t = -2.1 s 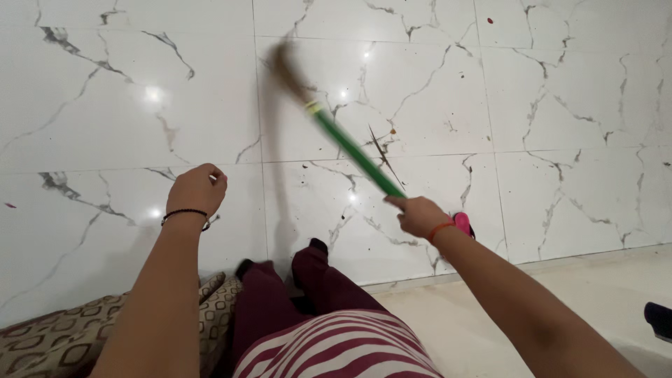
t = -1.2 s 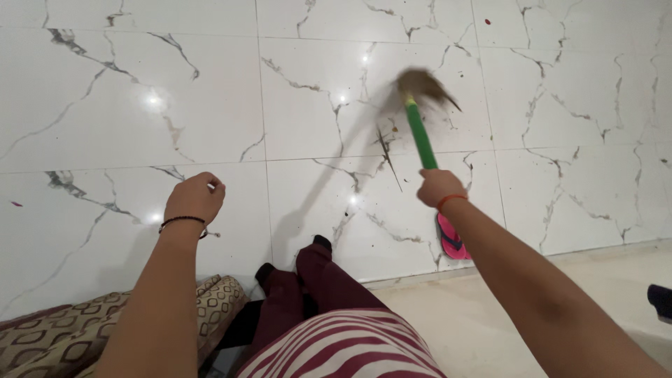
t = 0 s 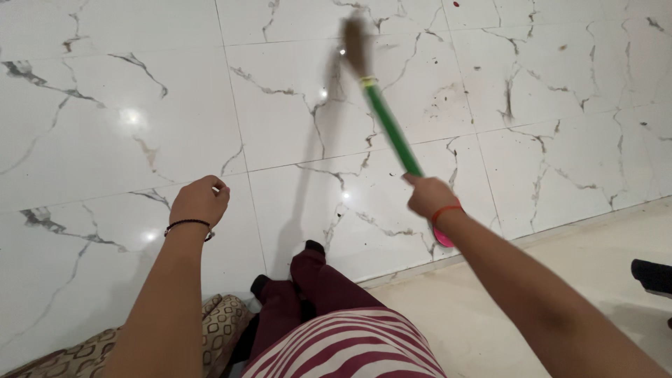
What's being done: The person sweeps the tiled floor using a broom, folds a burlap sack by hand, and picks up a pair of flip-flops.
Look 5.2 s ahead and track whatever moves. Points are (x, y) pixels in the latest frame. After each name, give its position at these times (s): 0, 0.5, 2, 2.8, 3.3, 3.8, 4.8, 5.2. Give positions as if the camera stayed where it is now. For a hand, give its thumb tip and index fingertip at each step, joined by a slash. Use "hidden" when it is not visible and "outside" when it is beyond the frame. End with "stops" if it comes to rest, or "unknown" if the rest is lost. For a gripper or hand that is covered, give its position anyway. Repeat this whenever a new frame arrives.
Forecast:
grass broom with green handle: (380, 110) (319, 188) (413, 10) outside outside outside outside outside
left hand: (225, 191)/(221, 192) (225, 186)/(220, 186) (253, 27)/(249, 32) outside outside outside outside outside
right hand: (419, 198)/(405, 177) (411, 224)/(391, 220) (398, 78)/(397, 65) (438, 46)/(423, 47) outside outside outside outside

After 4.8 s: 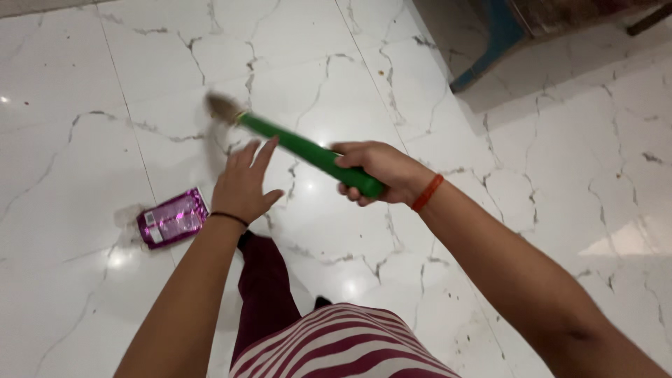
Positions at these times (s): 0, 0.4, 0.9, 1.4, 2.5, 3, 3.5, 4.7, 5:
grass broom with green handle: (278, 136) (194, 5) outside outside outside outside outside outside outside
left hand: (277, 194)/(273, 145) (187, 32)/outside outside outside outside outside outside outside outside
right hand: (342, 159)/(322, 157) outside outside outside outside outside outside outside outside

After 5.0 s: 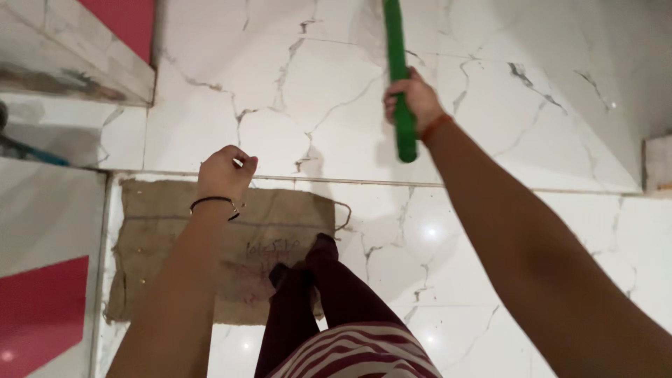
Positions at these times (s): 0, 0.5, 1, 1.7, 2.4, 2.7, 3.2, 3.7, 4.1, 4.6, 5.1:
grass broom with green handle: (396, 53) (470, 171) (484, 197) (309, 269) (428, 287) (448, 296) (435, 287) stops
brown burlap sack: (226, 252) (226, 252) (226, 252) (226, 252) (226, 252) (226, 252) (226, 252) (226, 252) (230, 279) (223, 233) (216, 225)
left hand: (255, 159)/(246, 162) (263, 162)/(254, 165) (221, 253)/(211, 254) outside outside (205, 359)/(203, 357) (235, 319)/(229, 314) (220, 332)/(216, 329) (225, 325)/(207, 329) (212, 302)/(202, 311) (213, 296)/(205, 307)
right hand: (391, 90)/(404, 63) (464, 174)/(456, 175) (455, 213)/(456, 213) (329, 355)/(325, 351) (392, 315)/(393, 311) (415, 304)/(417, 302) (368, 275)/(372, 274) (252, 320)/(248, 307) (246, 353)/(252, 350) (238, 225)/(243, 219) (240, 201)/(243, 176)

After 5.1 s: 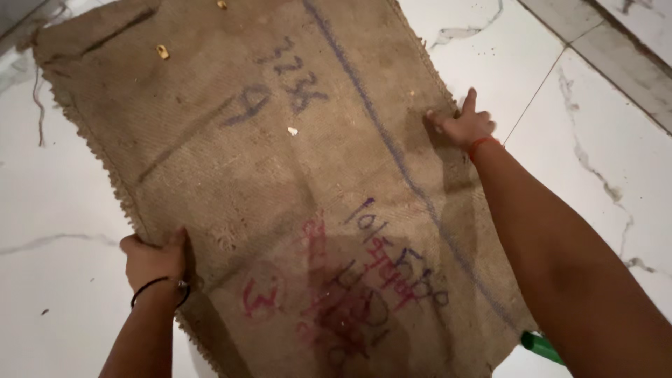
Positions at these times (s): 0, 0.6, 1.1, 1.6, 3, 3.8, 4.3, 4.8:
brown burlap sack: (289, 178) (235, 273) (595, 285) outside hidden hidden hidden hidden
left hand: (183, 229)/(135, 239) outside unknown
right hand: (432, 118)/(475, 92) outside/(646, 37) unknown

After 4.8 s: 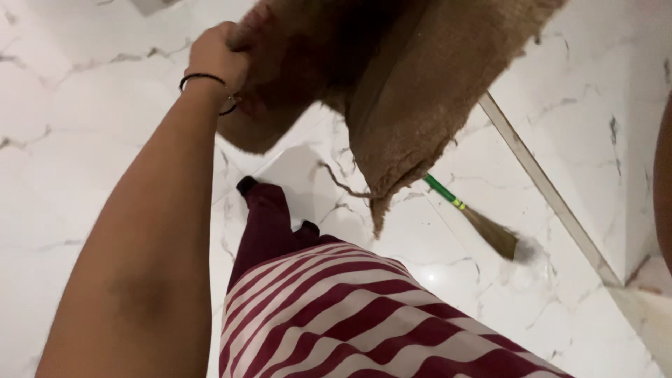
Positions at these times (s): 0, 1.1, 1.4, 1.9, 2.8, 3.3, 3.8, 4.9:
brown burlap sack: (388, 79) outside outside outside outside outside outside outside
left hand: (240, 57)/(240, 39) outside outside outside outside outside outside outside

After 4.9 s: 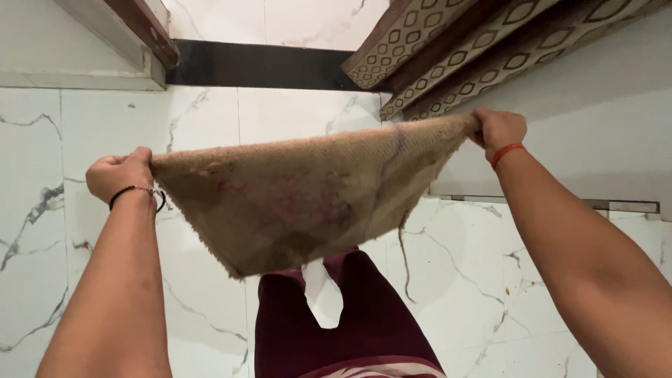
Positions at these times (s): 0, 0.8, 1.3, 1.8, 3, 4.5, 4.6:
brown burlap sack: (310, 194) (291, 158) (291, 158) (292, 157) (289, 151) (283, 158) (283, 157)
left hand: (147, 152)/(137, 164) (188, 202)/(178, 197) (222, 157)/(216, 151) (243, 134)/(244, 114) (237, 125)/(229, 110) (228, 142)/(218, 119) (227, 143)/(217, 117)
right hand: (475, 110)/(479, 118) (427, 168)/(432, 164) (352, 126)/(354, 121) (332, 121)/(332, 100) (345, 111)/(358, 103) (350, 124)/(352, 105) (351, 132)/(349, 111)

